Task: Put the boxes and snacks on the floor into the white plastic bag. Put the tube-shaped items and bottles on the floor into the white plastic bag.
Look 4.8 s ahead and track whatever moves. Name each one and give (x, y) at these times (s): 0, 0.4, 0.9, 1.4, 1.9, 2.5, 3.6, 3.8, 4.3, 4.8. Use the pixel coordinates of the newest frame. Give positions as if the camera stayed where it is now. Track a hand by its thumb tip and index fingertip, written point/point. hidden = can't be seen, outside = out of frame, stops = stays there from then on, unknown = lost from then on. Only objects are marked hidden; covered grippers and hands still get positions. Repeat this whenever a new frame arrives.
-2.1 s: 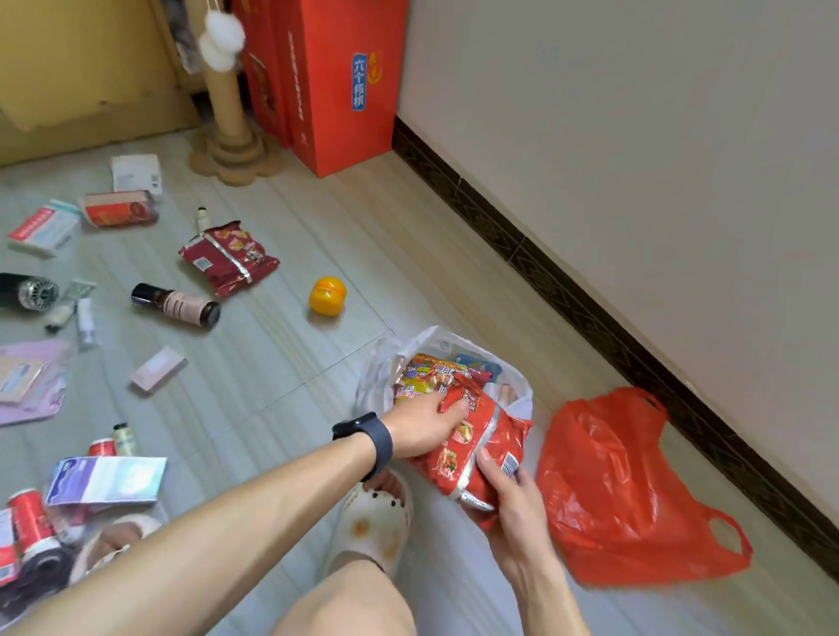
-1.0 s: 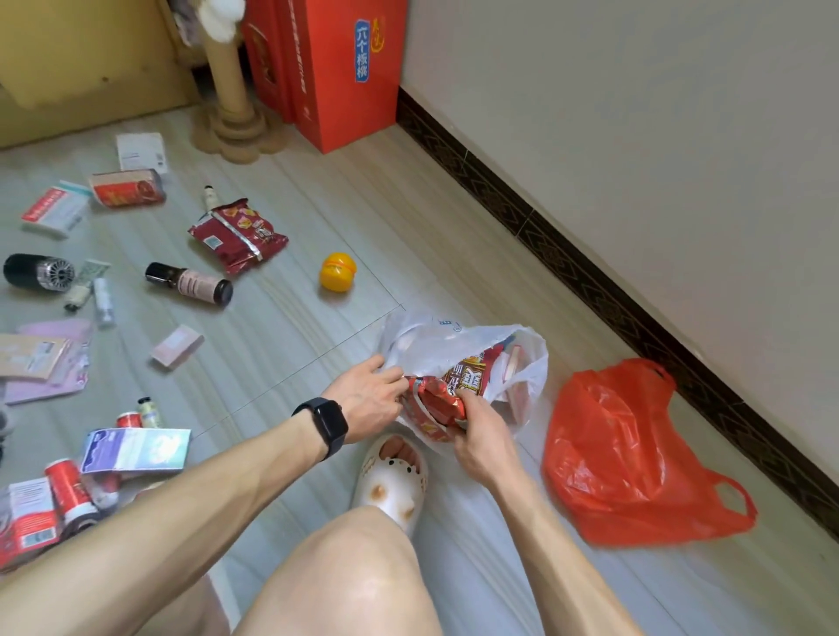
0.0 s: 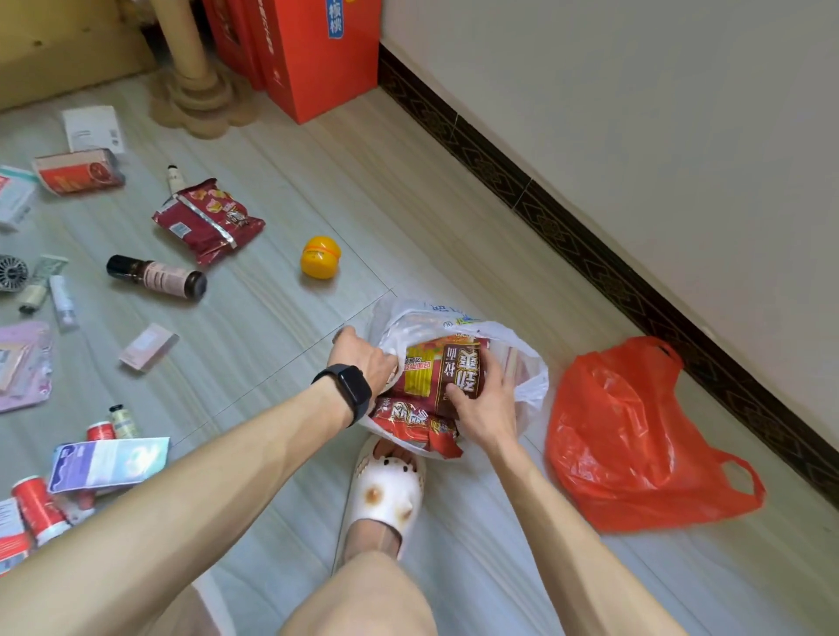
white plastic bag: (459, 367) (452, 368) (455, 372) (461, 344) (435, 387) (431, 385) (445, 391) (423, 385) stops
brown and yellow snack packet: (439, 370) (447, 324) (454, 354) (454, 354) (454, 354) (418, 394) (396, 411) stops
purple and green box: (110, 463) (110, 463) (110, 463) (110, 463) (110, 463) (110, 463) (110, 463) (110, 463) (110, 463) (63, 473)
left hand: (374, 360)/(382, 353) (390, 292)/(385, 255) (413, 302)/(404, 264) (356, 262)/(367, 271) (343, 326)/(345, 286) (394, 423)/(388, 426) (376, 379)/(370, 349) (320, 326)/(325, 311) outside outside
right hand: (451, 386)/(480, 351) (460, 339)/(454, 319) (503, 447)/(527, 453) (578, 304)/(565, 321) (580, 370)/(569, 379) (475, 420)/(462, 415) (495, 434)/(513, 350) (438, 406)/(441, 336) outside (33, 509)/(34, 495)

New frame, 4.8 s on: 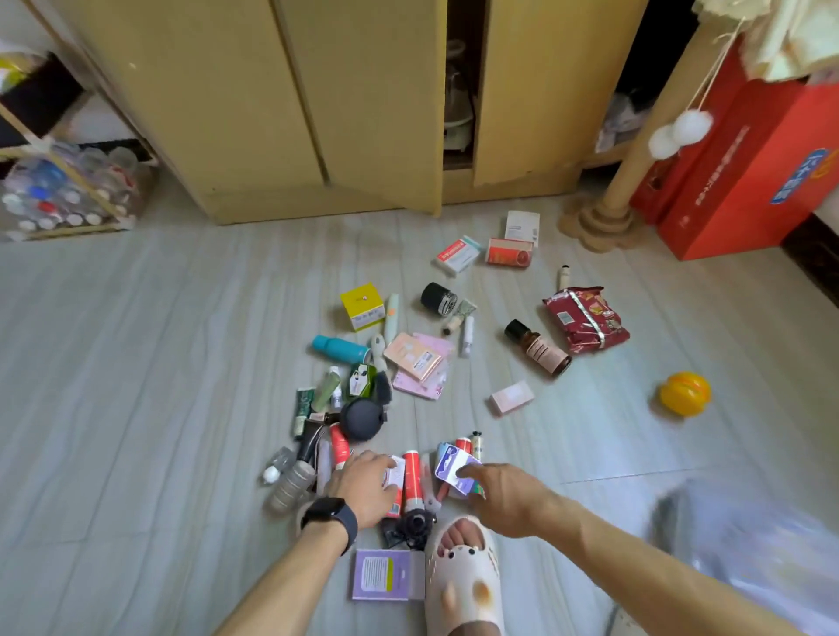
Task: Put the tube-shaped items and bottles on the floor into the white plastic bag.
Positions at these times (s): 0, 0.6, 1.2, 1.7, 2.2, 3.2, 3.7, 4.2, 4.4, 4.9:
white plastic bag: (754, 551) (754, 551) (754, 551) (754, 551) (754, 551) (771, 603) (799, 599) (770, 620) (754, 582) (754, 582)
purple and green box: (459, 469) (569, 444) stops
red tube with white cap: (413, 479) (415, 459) (521, 374) outside outside outside outside outside outside hidden
red tube with white cap: (461, 447) (474, 436) (617, 439) outside outside outside outside outside outside hidden
left hand: (396, 485)/(396, 465) (421, 460)/(399, 462) (538, 374)/(512, 386) outside outside outside/(793, 622) (817, 574)/outside outside (789, 427)/(828, 401) (493, 397)/(500, 364)
right hand: (470, 496)/(458, 480) (479, 458)/(482, 432) (613, 435)/(635, 449) outside outside outside outside outside outside (641, 443)/(627, 404)

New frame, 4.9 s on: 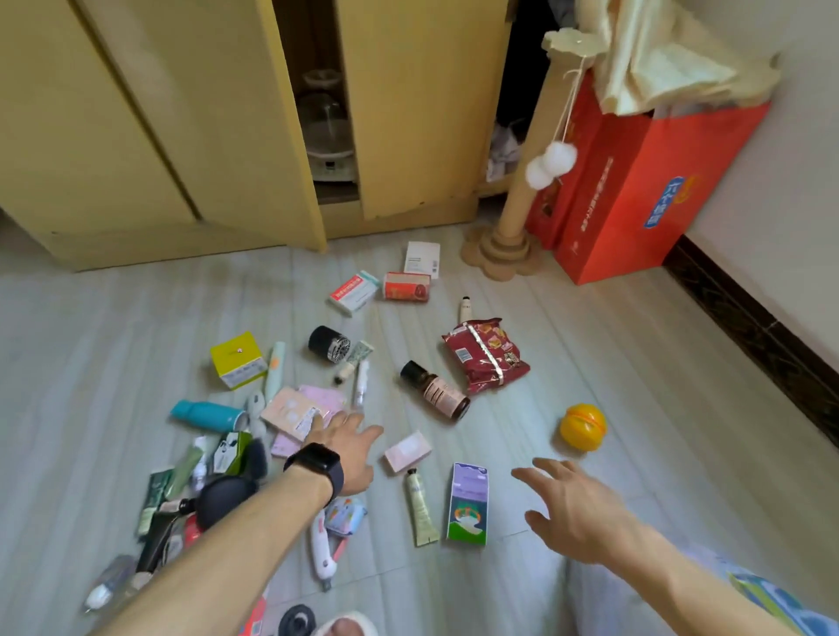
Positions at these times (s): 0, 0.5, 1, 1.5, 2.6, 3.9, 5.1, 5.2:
white plastic bag: (682, 597) (682, 597) (682, 597) (682, 597) (682, 597) (694, 630) outside outside
maroon snack bag: (485, 354) (477, 347) (482, 351) (479, 352) outside outside stops
red can: (406, 287) (406, 287) (414, 285) (408, 349) outside outside outside outside
left hand: (369, 464)/(380, 422) (412, 402)/(414, 379) (402, 309)/(408, 269) (409, 364)/(390, 346) outside outside/(719, 595) outside outside/(802, 609)
right hand: (525, 505)/(513, 457) (476, 370)/(491, 338) (462, 377)/(491, 339) (473, 373)/(490, 337) outside outside outside outside

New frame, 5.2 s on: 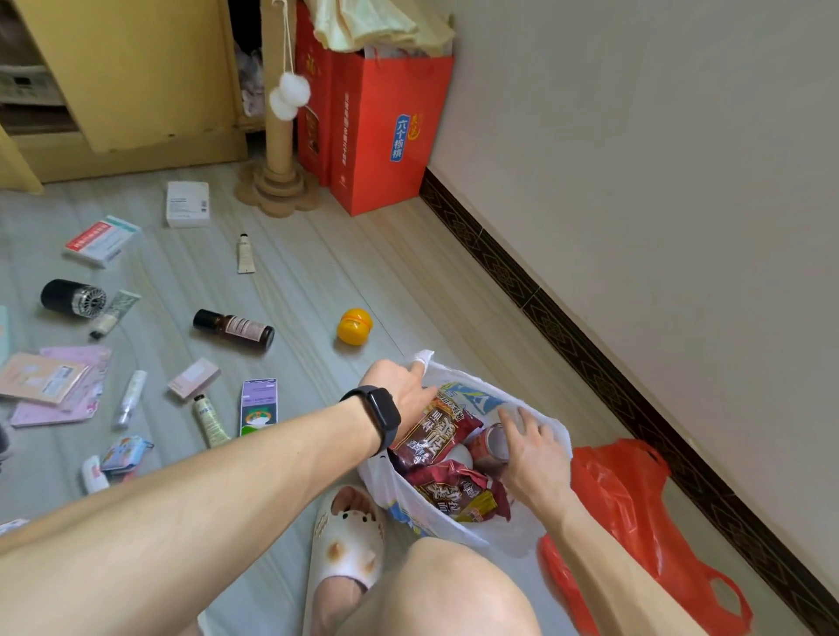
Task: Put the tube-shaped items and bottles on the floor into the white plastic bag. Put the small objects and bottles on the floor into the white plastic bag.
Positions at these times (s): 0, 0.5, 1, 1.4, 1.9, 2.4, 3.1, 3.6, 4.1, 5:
white plastic bag: (465, 456) (456, 445) (448, 447) (439, 447) stops
red can: (490, 449) (508, 439) stops
brown bottle with pink label: (235, 328) (235, 328) (235, 328) (235, 328) (235, 328) (236, 326) (239, 404) (290, 351) (518, 513) (480, 448)
round black bottle: outside outside outside outside outside outside (17, 494) (139, 366) (459, 424) (400, 479)
small white tube: (131, 397) (131, 397) (131, 397) (131, 397) (131, 397) (131, 397) (131, 397) (241, 341) (357, 246) (357, 246)
left hand: (407, 400)/(435, 376) (422, 387)/(444, 328) (394, 397)/(435, 359) (425, 386)/(431, 342) (13, 347)/outside outside (44, 504)/(20, 476) (172, 371)/(140, 333) (480, 441)/(480, 388) (371, 385)/(421, 340)
right hand: (514, 464)/(506, 412) (579, 437)/(571, 416) (560, 451)/(543, 426) (552, 430)/(559, 399) (265, 341)/(247, 296) (214, 349)/(202, 327) (229, 404)/(209, 381) (282, 380)/(257, 322) (515, 497)/(488, 503) (500, 477)/(489, 432)

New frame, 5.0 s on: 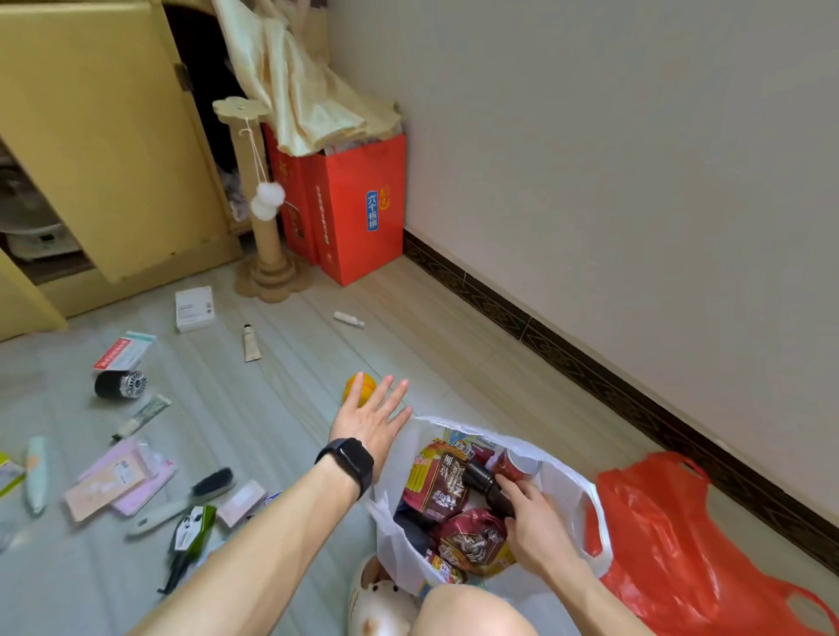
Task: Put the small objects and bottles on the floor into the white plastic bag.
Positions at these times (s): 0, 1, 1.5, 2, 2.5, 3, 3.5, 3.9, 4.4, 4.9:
purple and green box: (263, 507) (263, 507) (281, 509) (283, 554) (269, 445) (438, 436) (529, 534) (513, 525) (466, 486) (467, 502)
clear ribbed bottle: hidden hidden outside outside outside (220, 364) (474, 465) (461, 475) (395, 504) (395, 504)
left hand: (370, 449)/(410, 396) outside outside outside outside (253, 367)/(243, 370) (495, 462)/(484, 450) (479, 500)/(465, 457) (411, 497)/(434, 427) (333, 427)/(345, 377)
right hand: (517, 518)/(500, 473) (211, 544)/(174, 517) (246, 531)/(265, 491) (262, 574)/(290, 546) (251, 467)/(258, 434) (406, 439)/(422, 395) (513, 516)/(523, 503) (497, 509)/(512, 498) (457, 511)/(461, 465) (434, 475)/(417, 431)

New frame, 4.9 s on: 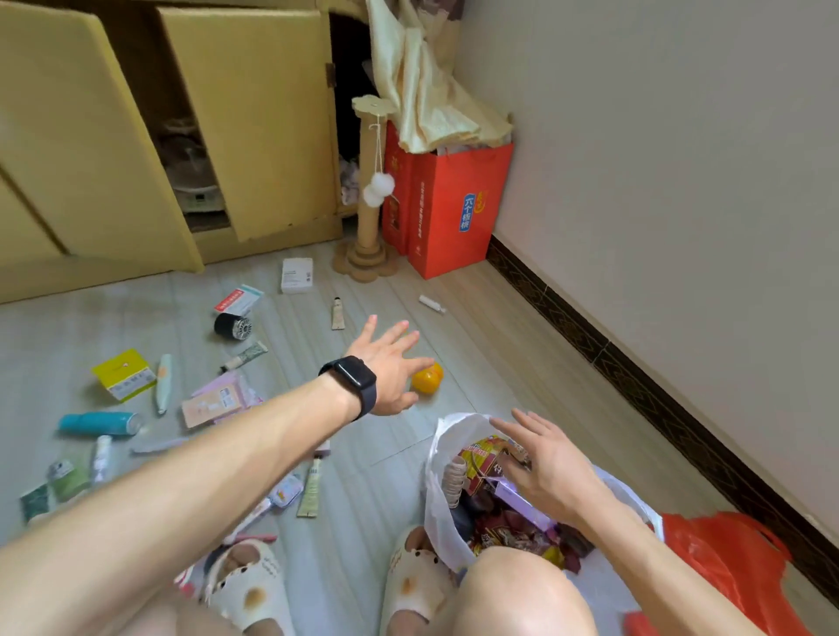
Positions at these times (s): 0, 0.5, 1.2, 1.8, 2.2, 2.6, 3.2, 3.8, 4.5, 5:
teal bottle: (100, 424) (100, 424) (100, 424) (174, 419) (276, 368) (420, 403) (553, 511) (475, 512) stops
round orange container: (427, 378) (427, 378) (427, 378) (380, 434) (392, 426) (526, 470) (588, 549) (545, 537) (524, 482) (530, 488)
left hand: (419, 391)/(434, 351) (176, 468)/(176, 423) (124, 440)/(132, 402) (179, 427)/(175, 406) (274, 381)/(279, 356) (438, 406)/(428, 370) (582, 506)/(566, 472) (433, 432)/(465, 417) (474, 413)/(517, 369) (494, 501)/(509, 490)
right hand: (502, 456)/(490, 414) (344, 404)/(354, 371) (368, 365)/(389, 342) (373, 434)/(371, 430) (360, 431)/(389, 410) (495, 445)/(497, 452) (594, 517)/(585, 517) (526, 514)/(529, 506) (532, 525)/(526, 453) (645, 521)/(613, 455)

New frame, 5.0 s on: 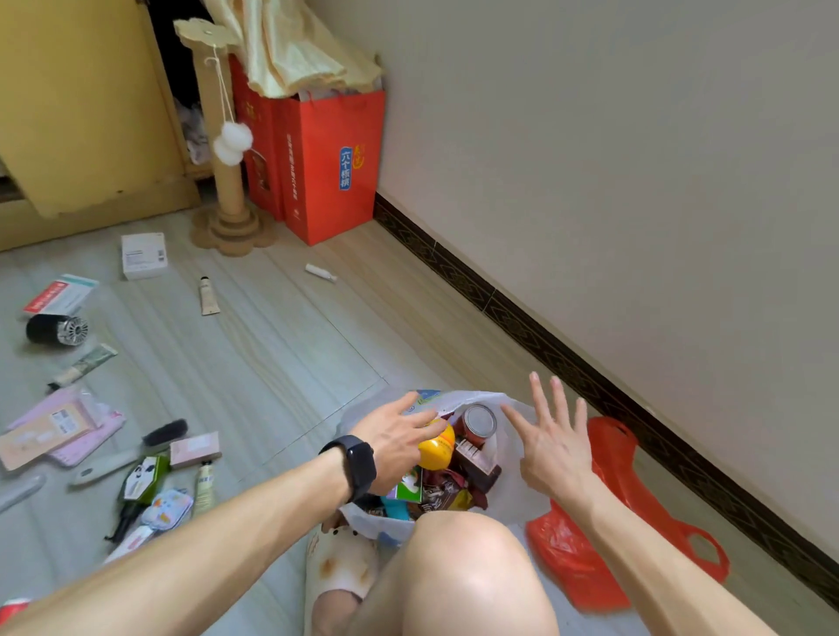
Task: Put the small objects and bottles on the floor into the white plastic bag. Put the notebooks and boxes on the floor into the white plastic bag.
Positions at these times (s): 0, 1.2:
left hand: (401, 466)/(415, 450) outside
right hand: (535, 448)/(505, 396) (202, 412)/(176, 363)

